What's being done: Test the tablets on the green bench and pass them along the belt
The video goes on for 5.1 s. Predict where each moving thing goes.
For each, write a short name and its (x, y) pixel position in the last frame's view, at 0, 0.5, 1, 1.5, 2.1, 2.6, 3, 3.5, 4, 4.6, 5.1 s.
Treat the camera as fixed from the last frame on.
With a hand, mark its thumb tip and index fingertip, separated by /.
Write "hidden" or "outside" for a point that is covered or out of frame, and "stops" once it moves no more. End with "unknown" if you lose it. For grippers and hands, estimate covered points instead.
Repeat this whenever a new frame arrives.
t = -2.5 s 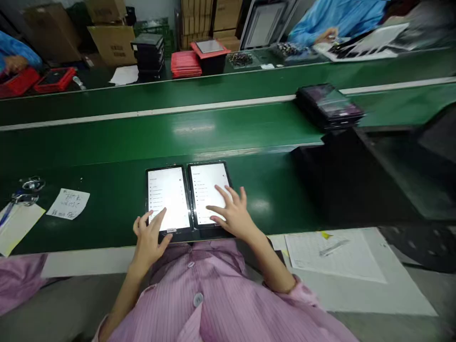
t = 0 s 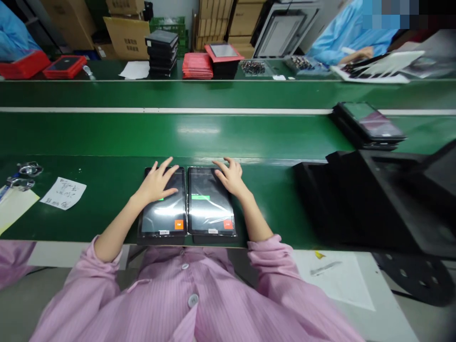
left hand: (178, 190)/(177, 167) (186, 194)/(191, 172) (173, 177)/(170, 168) (192, 160)/(182, 171) (189, 172)/(189, 163) (181, 164)/(177, 162) (161, 154)/(162, 147) (171, 185)/(174, 166) (164, 196)/(171, 189) (174, 185)/(174, 163) (174, 192)/(181, 167)
right hand: (216, 172)/(213, 164) (216, 173)/(212, 168) (225, 168)/(216, 172) (233, 161)/(223, 165) (225, 162)/(222, 171) (229, 161)/(219, 166) (243, 166)/(229, 167) (239, 178)/(225, 175) (243, 184)/(225, 180) (239, 195)/(225, 191) (235, 192)/(222, 194)

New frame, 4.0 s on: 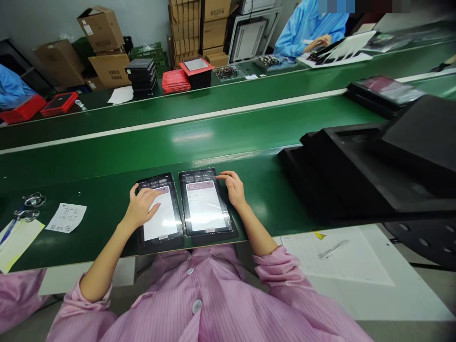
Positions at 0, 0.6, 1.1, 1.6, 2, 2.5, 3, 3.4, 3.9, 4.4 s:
silver pen: (334, 250) (334, 250) (334, 250) (334, 250) (334, 250) (334, 250) (334, 250) (334, 250) (350, 257) (346, 274)
left hand: (159, 204)/(164, 196) (167, 192)/(165, 172) (168, 199)/(172, 174) (166, 199)/(175, 188) (165, 198)/(174, 184) (166, 196)/(173, 183) (168, 243)/(161, 232) (180, 241)/(180, 229) (295, 285)/(308, 269) (293, 286)/(303, 276)
right hand: (228, 180)/(214, 179) (228, 191)/(216, 189) (224, 189)/(215, 193) (220, 186)/(219, 184) (220, 187)/(218, 181) (219, 186)/(218, 179) (238, 174)/(228, 182) (274, 209)/(268, 205) (330, 250)/(329, 248) (353, 267)/(316, 256)

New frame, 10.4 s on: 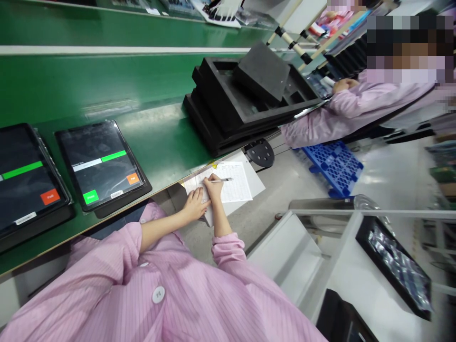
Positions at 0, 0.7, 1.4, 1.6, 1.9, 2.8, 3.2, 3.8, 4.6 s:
silver pen: (220, 180) (220, 180) (220, 179) (220, 180) (226, 182) (244, 192) (236, 184) (229, 179) (218, 183)
left hand: (206, 209)/(210, 200) (206, 209)/(210, 200) (206, 209)/(211, 200) (205, 218)/(211, 206) (100, 229)/(107, 217) (114, 206)/(106, 191) (120, 205)/(116, 195) (136, 211)/(136, 203) (200, 201)/(202, 194)
right hand: (206, 179)/(210, 184) (206, 179)/(210, 184) (206, 179)/(210, 184) (208, 179)/(211, 184) (212, 177)/(214, 182) (238, 182)/(229, 189) (219, 177)/(223, 182) (214, 178)/(219, 183) (204, 179)/(208, 186)

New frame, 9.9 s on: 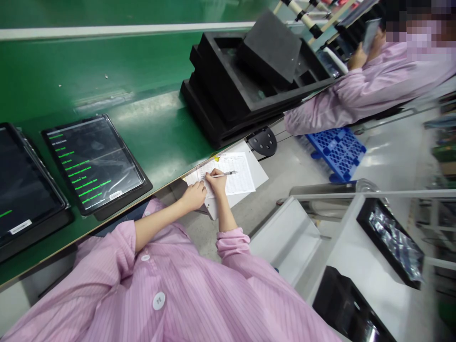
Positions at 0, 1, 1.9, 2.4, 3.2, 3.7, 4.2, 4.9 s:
silver pen: (222, 174) (223, 175) (225, 174) (223, 175) (223, 174) (235, 177) (223, 173) (222, 173)
right hand: (207, 173)/(212, 179) (207, 173)/(213, 179) (208, 173)/(213, 179) (208, 173)/(213, 179) (208, 174)/(214, 179) (219, 170)/(223, 177) (207, 170)/(212, 177) (207, 171)/(213, 177)

